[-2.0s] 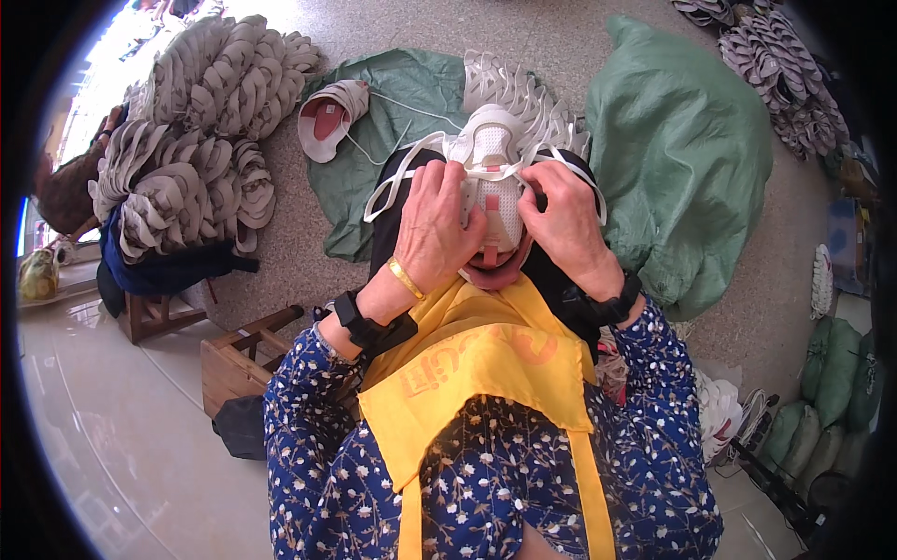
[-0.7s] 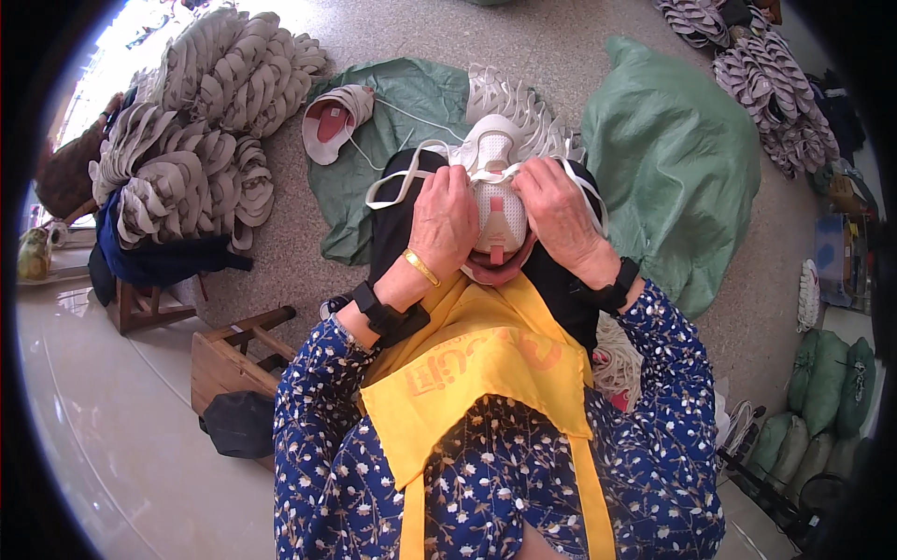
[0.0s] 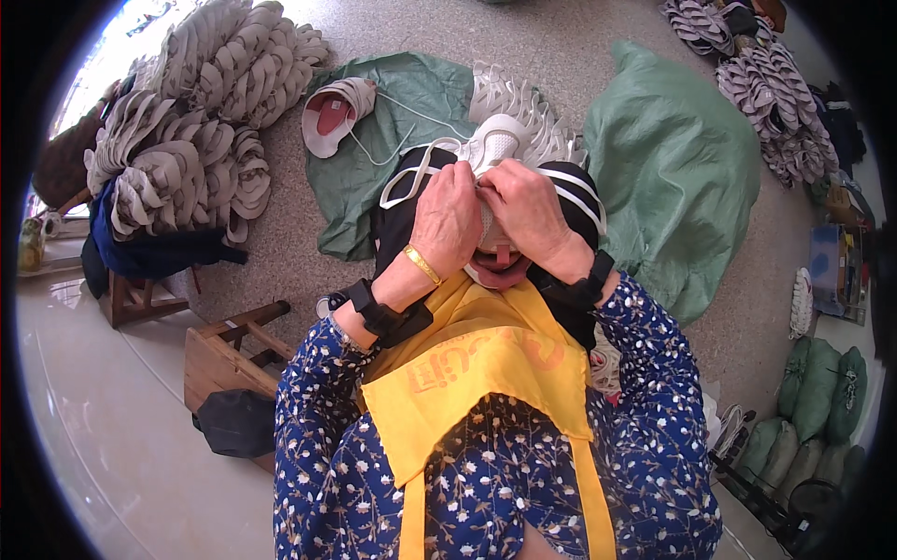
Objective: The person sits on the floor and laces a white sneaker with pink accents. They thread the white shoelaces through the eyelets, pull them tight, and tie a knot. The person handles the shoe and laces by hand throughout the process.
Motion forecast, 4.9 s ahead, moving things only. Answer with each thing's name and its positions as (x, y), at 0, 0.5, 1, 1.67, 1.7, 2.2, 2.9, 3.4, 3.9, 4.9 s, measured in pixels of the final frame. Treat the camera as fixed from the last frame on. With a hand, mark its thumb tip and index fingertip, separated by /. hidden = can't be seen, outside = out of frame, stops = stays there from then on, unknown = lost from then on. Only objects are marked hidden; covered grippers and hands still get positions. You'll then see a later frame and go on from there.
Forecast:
white sneaker with pink accents: (493, 203) (491, 203) (515, 205) (502, 210) (501, 210) (497, 208) (488, 204) (487, 204) (491, 204) (494, 205)
white shoelace: (478, 171) (485, 172) (522, 166) (513, 167) (513, 167) (505, 161) (501, 191) (482, 190) (496, 186) (501, 187)
left hand: (471, 196)/(468, 180) (469, 191)/(470, 176) (507, 202)/(504, 183) (502, 192)/(496, 189) (502, 192)/(495, 190) (477, 155)/(477, 157) (401, 139)/(397, 156) (337, 174)/(325, 177) (472, 177)/(463, 173) (489, 197)/(473, 183)
right hand: (483, 189)/(488, 186) (498, 194)/(503, 192) (549, 162)/(554, 172) (530, 152)/(524, 159) (527, 154)/(522, 161) (528, 152)/(530, 154) (599, 205)/(603, 217) (665, 230)/(657, 227) (533, 203)/(536, 209) (568, 196)/(571, 185)

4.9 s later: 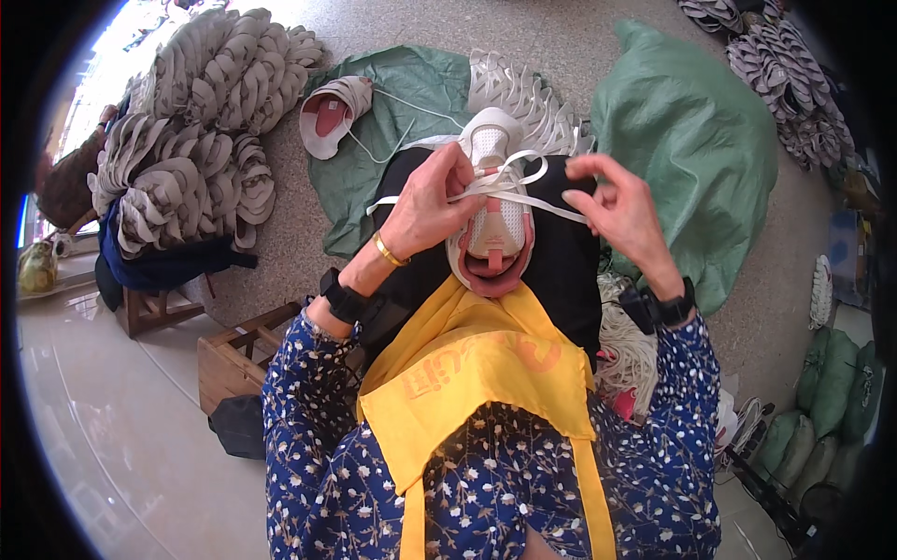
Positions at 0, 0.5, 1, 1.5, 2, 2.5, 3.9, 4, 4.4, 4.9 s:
left hand: (485, 197)/(467, 183) (482, 200)/(461, 197) (408, 220)/(388, 220) (404, 238)/(390, 231) (395, 209)/(387, 209) (330, 235)/(324, 231) (185, 182)/(184, 189) (226, 195)/(226, 201) (435, 242)/(423, 246) (448, 194)/(441, 192)
right hand: (571, 192)/(574, 179) (539, 199)/(551, 204) (518, 195)/(526, 183) (531, 202)/(535, 189) (554, 201)/(556, 196) (660, 222)/(659, 216) (711, 185)/(701, 178) (717, 183)/(707, 172) (537, 221)/(531, 219) (538, 184)/(534, 178)

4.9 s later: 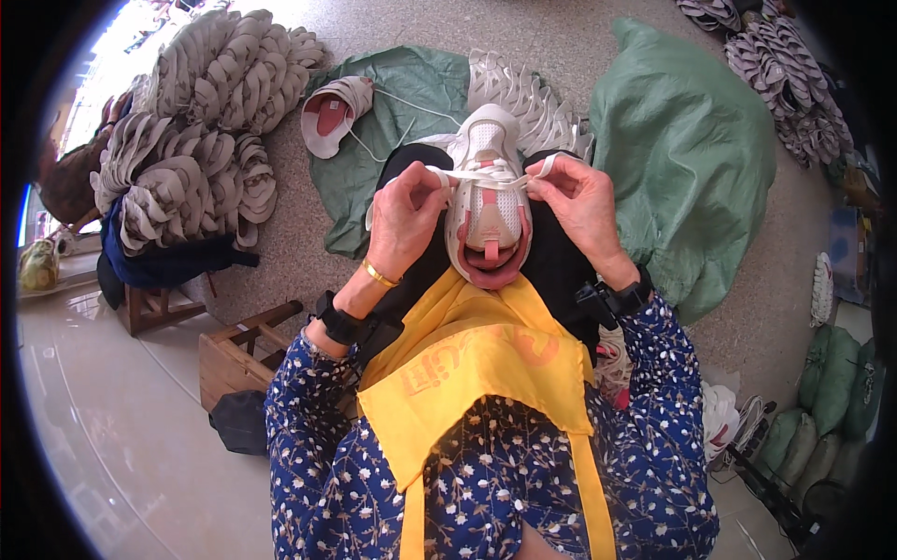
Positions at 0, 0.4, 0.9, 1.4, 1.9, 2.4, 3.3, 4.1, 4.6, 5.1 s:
left hand: (446, 190)/(439, 188) (444, 191)/(441, 188) (454, 184)/(449, 185) (455, 193)/(445, 192) (456, 189)/(444, 189) (476, 213)/(454, 191) (463, 201)/(461, 188) (468, 201)/(459, 189) (466, 195)/(460, 188) (486, 196)/(481, 188)
right hand: (535, 179)/(531, 173) (523, 183)/(525, 180) (522, 184)/(527, 179) (524, 186)/(527, 178) (528, 183)/(533, 176) (525, 204)/(528, 184) (531, 199)/(525, 191) (497, 221)/(502, 211) (482, 190)/(485, 186) (527, 164)/(533, 179)

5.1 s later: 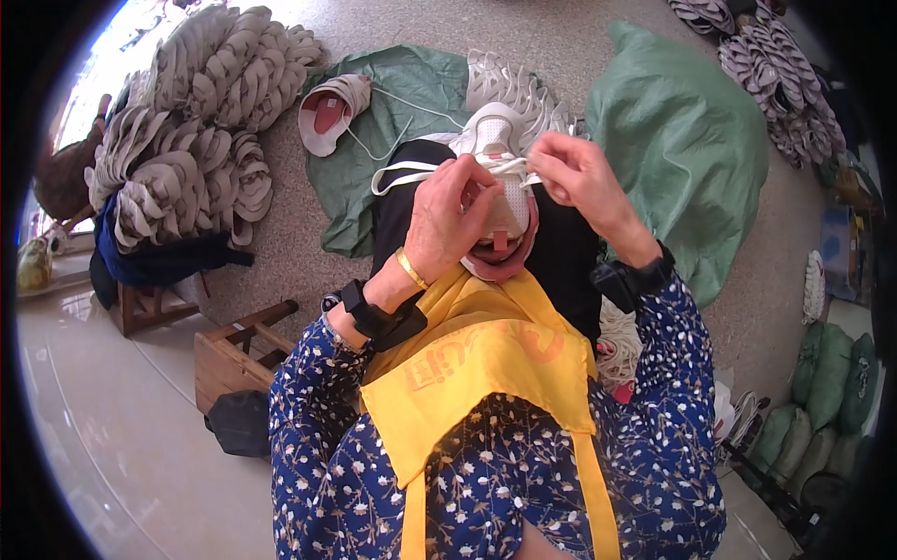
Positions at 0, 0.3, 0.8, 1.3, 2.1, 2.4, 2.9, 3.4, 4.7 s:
white shoelace: (507, 167) (508, 158) (510, 158) (504, 169) (509, 169) (491, 184) (495, 185) (502, 185) (503, 186)
left hand: (489, 191)/(485, 183) (511, 188)/(507, 179) (500, 182)/(489, 178) (502, 162)/(487, 152) (497, 156)/(487, 150) (303, 194)/(290, 187) (435, 192)/(426, 177) (478, 190)/(462, 188) (479, 208)/(466, 202)
right hand: (530, 159)/(536, 174) (513, 148)/(517, 164) (525, 134)/(517, 155) (524, 159)/(527, 165) (518, 212)/(511, 193) (654, 221)/(655, 222) (608, 211)/(607, 196) (547, 197)/(553, 202) (541, 175)/(535, 172)

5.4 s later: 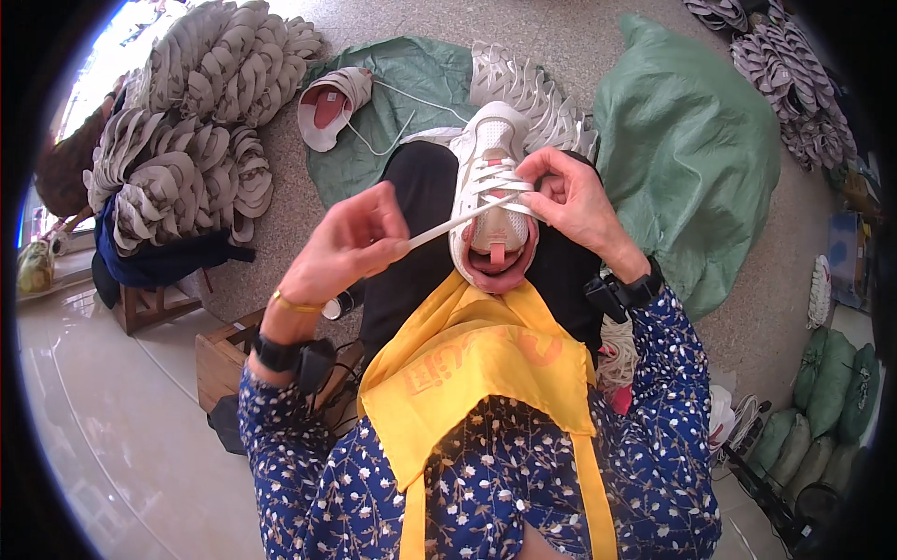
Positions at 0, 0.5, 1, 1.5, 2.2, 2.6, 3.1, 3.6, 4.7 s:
left hand: (407, 243)/(389, 237) (398, 227)/(384, 223) (435, 138)/(434, 122) (484, 213)/(494, 194) (474, 192)/(453, 192) (425, 170)/(404, 169) (428, 182)/(425, 160) (481, 217)/(475, 216) (477, 197)/(469, 195)
right hand: (527, 198)/(522, 175) (535, 217)/(546, 212) (531, 227)/(534, 224) (525, 215)/(526, 225) (627, 261)/(619, 259) (633, 269)/(624, 263) (524, 231)/(526, 224) (510, 237)/(516, 222) (518, 241)/(519, 238)

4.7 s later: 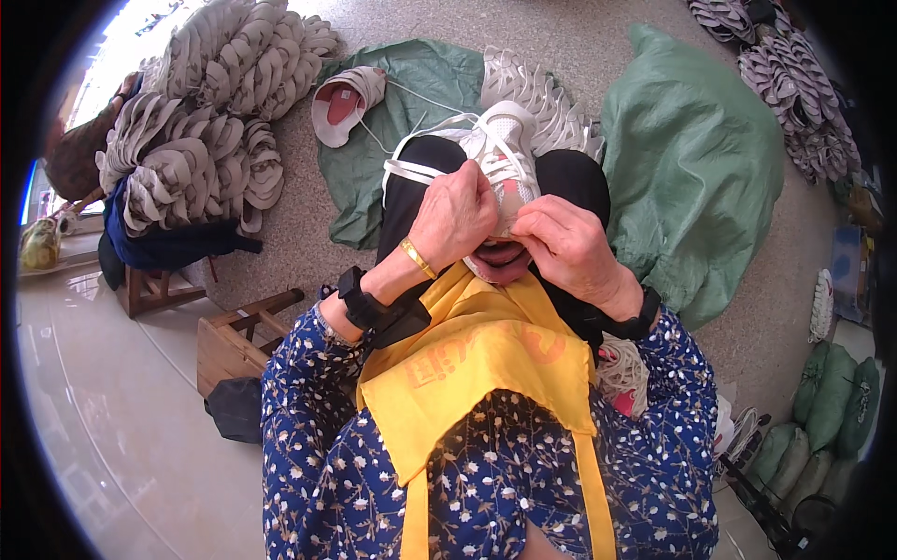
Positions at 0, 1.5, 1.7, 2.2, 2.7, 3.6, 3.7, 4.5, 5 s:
white shoelace: (499, 171) (504, 170) (505, 169) (502, 181) (516, 180) (527, 189) (528, 189) (515, 182) (508, 189)
left hand: (486, 192)/(478, 190) (513, 186)/(486, 190) (512, 184)/(485, 190) (463, 163)/(455, 167) (487, 175)/(476, 169) (509, 174)/(508, 164) (509, 183)/(508, 170) (492, 176)/(504, 153) (502, 191)/(499, 180)
right hand: (524, 234)/(525, 230) (534, 190)/(530, 184) (535, 185)/(536, 180) (632, 164)/(627, 166) (750, 194)/(741, 176) (602, 190)/(596, 181) (571, 192)/(568, 182) (526, 183)/(530, 175) (522, 183)/(523, 172)

